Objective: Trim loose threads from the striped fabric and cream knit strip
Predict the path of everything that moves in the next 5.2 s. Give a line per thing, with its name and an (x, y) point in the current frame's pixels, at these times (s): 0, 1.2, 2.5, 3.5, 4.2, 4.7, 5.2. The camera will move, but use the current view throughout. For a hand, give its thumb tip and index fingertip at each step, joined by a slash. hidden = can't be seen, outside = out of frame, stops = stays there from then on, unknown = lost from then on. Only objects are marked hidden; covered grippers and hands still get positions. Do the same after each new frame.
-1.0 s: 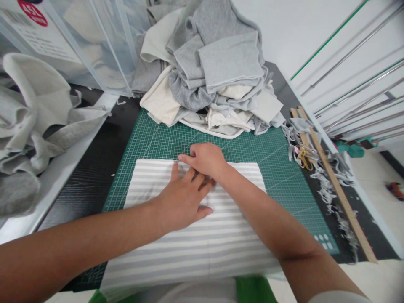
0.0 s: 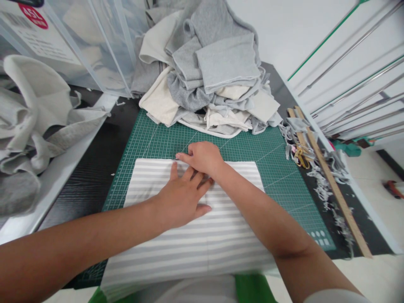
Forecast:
grey and white striped fabric: (196, 224) (196, 224) (201, 226) (235, 228) (234, 227) (231, 220) (231, 220)
small thread snips: (179, 160) (182, 158) (197, 150) (258, 214) (221, 153) (213, 162) (214, 162)
left hand: (211, 206)/(214, 180) (216, 204)/(215, 179) (181, 233)/(187, 205) (188, 269)/(188, 229) (226, 209)/(231, 189) (224, 205)/(229, 187) (223, 206)/(229, 187)
right hand: (177, 155)/(190, 158) (180, 153)/(192, 159) (187, 148)/(195, 154) (258, 214)/(246, 204) (218, 149)/(218, 154) (214, 155)/(225, 165) (215, 155)/(226, 164)

